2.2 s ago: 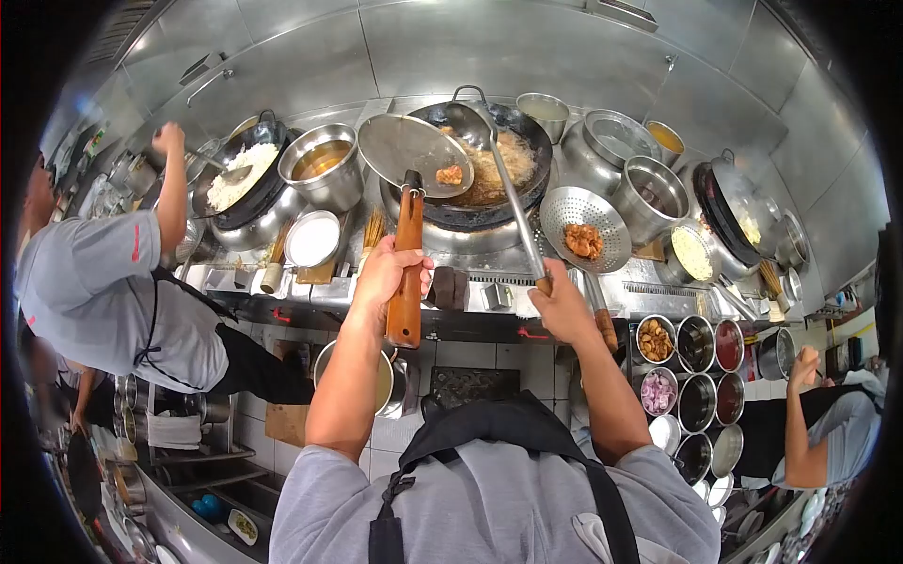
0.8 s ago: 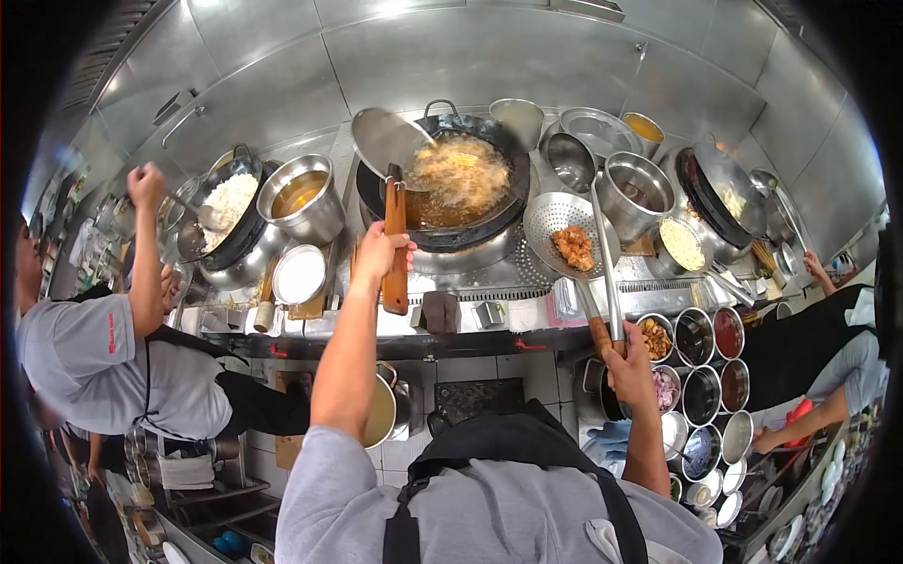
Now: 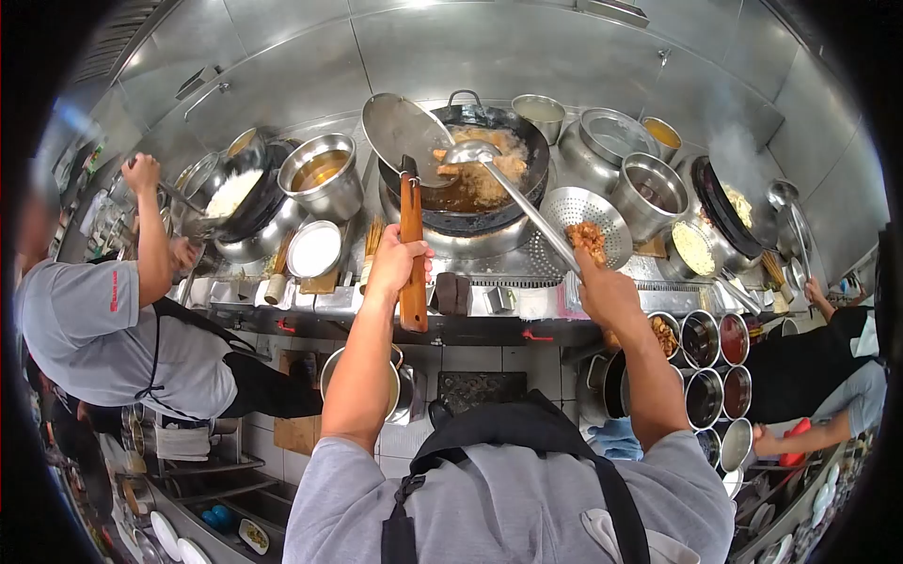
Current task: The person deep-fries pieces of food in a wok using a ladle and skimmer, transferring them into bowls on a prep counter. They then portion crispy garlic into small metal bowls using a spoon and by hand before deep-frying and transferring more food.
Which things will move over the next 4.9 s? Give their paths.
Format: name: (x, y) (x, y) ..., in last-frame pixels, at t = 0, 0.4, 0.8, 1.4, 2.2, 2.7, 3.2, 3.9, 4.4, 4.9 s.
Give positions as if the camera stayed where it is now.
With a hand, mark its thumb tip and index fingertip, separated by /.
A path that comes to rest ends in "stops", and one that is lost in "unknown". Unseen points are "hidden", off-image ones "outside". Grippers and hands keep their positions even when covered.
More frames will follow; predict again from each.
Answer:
mesh skimmer with wooden handle: (408, 140) (401, 135) (427, 97) (392, 134) (404, 116) (384, 144) (390, 139) (405, 127) (396, 130) (384, 122)
long steel ladle: (471, 154) (495, 133) (505, 118) (613, 193) (460, 127) (447, 132) (431, 128) (454, 154) (619, 199) (517, 136)
left hand: (425, 243)/(414, 227) (418, 243)/(406, 229) (434, 232)/(420, 208) (386, 262)/(375, 239) (403, 204)/(398, 193) (399, 230)/(391, 220) (403, 230)/(394, 217) (403, 240)/(393, 220) (388, 246)/(378, 228) (385, 244)/(374, 222)
right hand: (587, 283)/(584, 255) (599, 295)/(603, 263) (532, 242)/(520, 233) (638, 334)/(648, 313) (484, 197)/(492, 194) (496, 214)/(502, 212) (516, 255)/(521, 233) (525, 269)/(514, 265) (632, 334)/(644, 315) (600, 310)/(607, 281)

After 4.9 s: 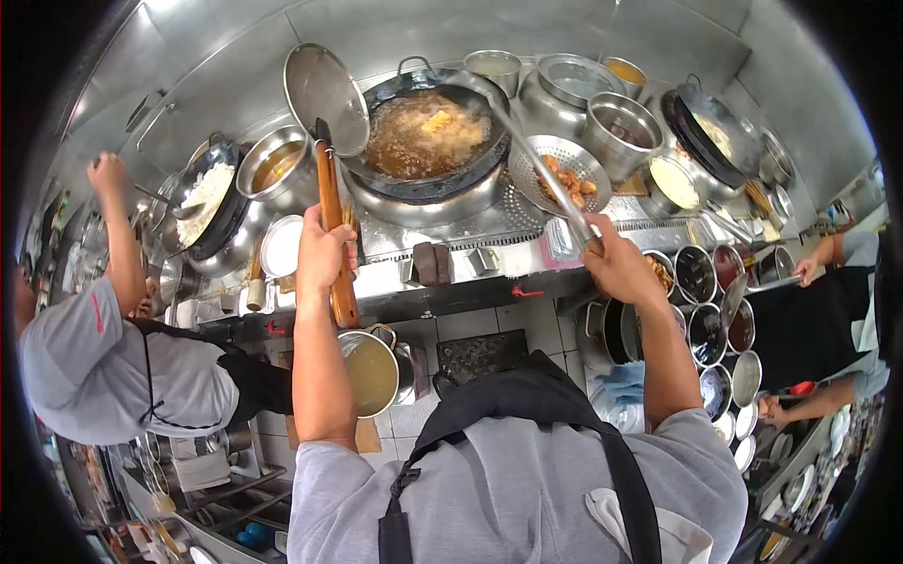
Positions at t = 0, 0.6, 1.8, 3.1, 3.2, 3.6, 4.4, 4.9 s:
mesh skimmer with wooden handle: (326, 102) (308, 110) (305, 116) (384, 136) (387, 137) (391, 141) (366, 112) (388, 135)
long steel ladle: (468, 89) (421, 86) (412, 80) (467, 113) (464, 114) (472, 111) stops
left hand: (348, 226)/(334, 205) (336, 234)/(324, 213) (340, 245)/(325, 222) (392, 215)/(388, 210) (392, 221)/(389, 214) (383, 236)/(380, 225) (369, 234)/(360, 213) (376, 236)/(374, 225)
right hand: (586, 257)/(589, 226) (495, 183)/(500, 168) (496, 170)/(498, 152) (512, 205)/(520, 203) (512, 218)/(521, 212) (521, 248)/(531, 226) (536, 255)/(543, 230) (538, 257)/(546, 230)

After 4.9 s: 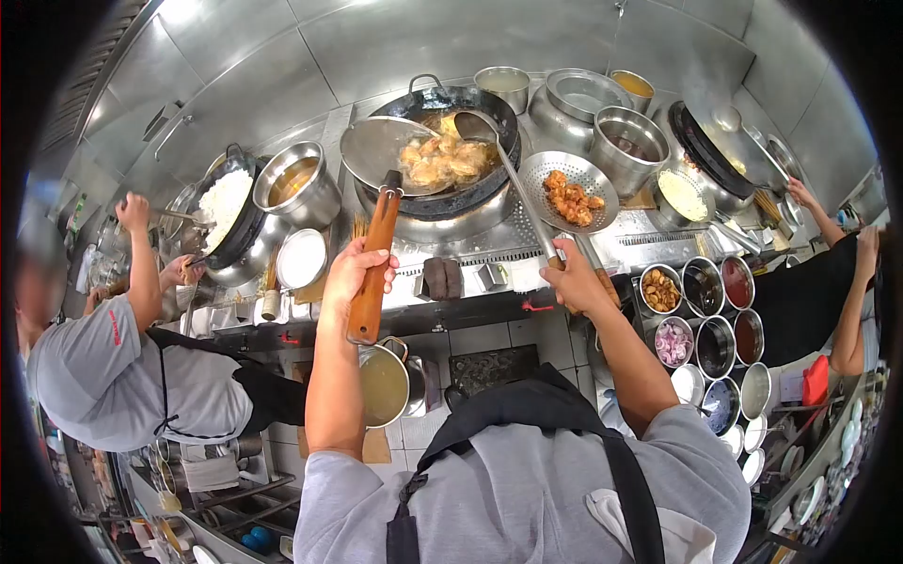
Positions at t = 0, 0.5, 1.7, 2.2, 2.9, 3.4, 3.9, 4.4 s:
mesh skimmer with wooden handle: (397, 155) (378, 152) (395, 147) (377, 129) (360, 121) (371, 105) (359, 126) (372, 123)
long steel ladle: (476, 127) (468, 130) (492, 104) (597, 159) (573, 175) stops
left hand: (385, 251)/(384, 241) (372, 255)/(367, 243) (386, 247)/(381, 236) (375, 248)/(365, 227) (369, 233)/(358, 210) (371, 214)/(360, 194) (366, 240)/(355, 222) (368, 219)/(364, 209)
right hand: (543, 272)/(551, 246) (546, 273)/(556, 244) (555, 230)/(555, 220) (627, 305)/(637, 282) (611, 314)/(614, 302) (592, 398)/(591, 402) (584, 423)/(585, 421) (583, 398)/(582, 400)

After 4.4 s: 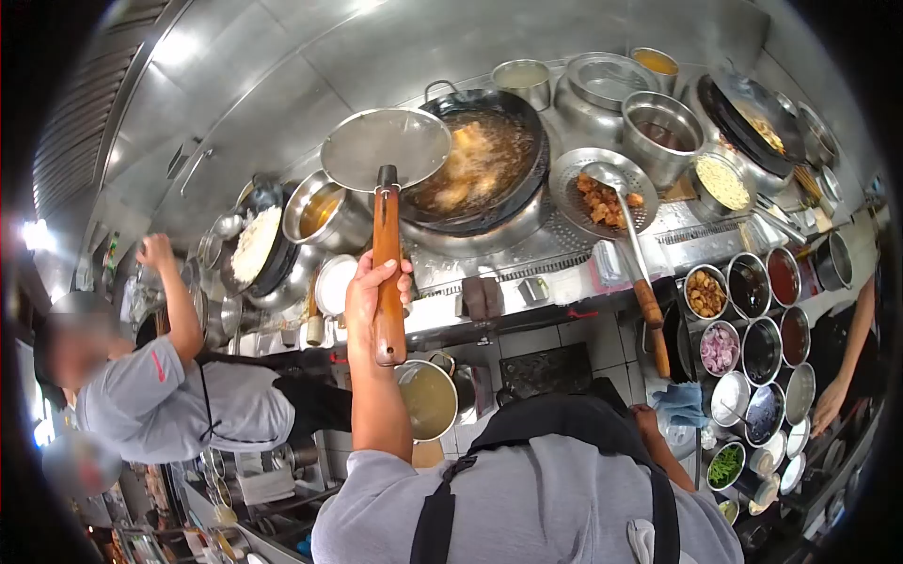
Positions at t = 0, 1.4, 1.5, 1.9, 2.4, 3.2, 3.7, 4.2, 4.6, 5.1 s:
mesh skimmer with wooden handle: (385, 149) (457, 150) (456, 157) (457, 165) stops
long steel ladle: (604, 176) (604, 176) (604, 176) (603, 174) (744, 59) (595, 187) (633, 159) (625, 197) (639, 174) (562, 136)
left hand: (392, 260)/(388, 247) (403, 260)/(403, 232) (396, 273)/(398, 244) (541, 317)/(540, 306) (625, 276)/(622, 280) (613, 307)/(599, 299) (607, 311)/(597, 300) (625, 311)/(611, 298) (631, 273)/(629, 275) (619, 325)/(617, 331)
right hand: (629, 405)/(628, 408) (633, 392)/(635, 394) (633, 389)/(634, 390) (666, 328)/(665, 327) (703, 349)/(717, 319) (663, 328)/(643, 315) (690, 336)/(675, 318) (675, 332)/(664, 320) (686, 325)/(671, 310) (678, 343)/(654, 317)

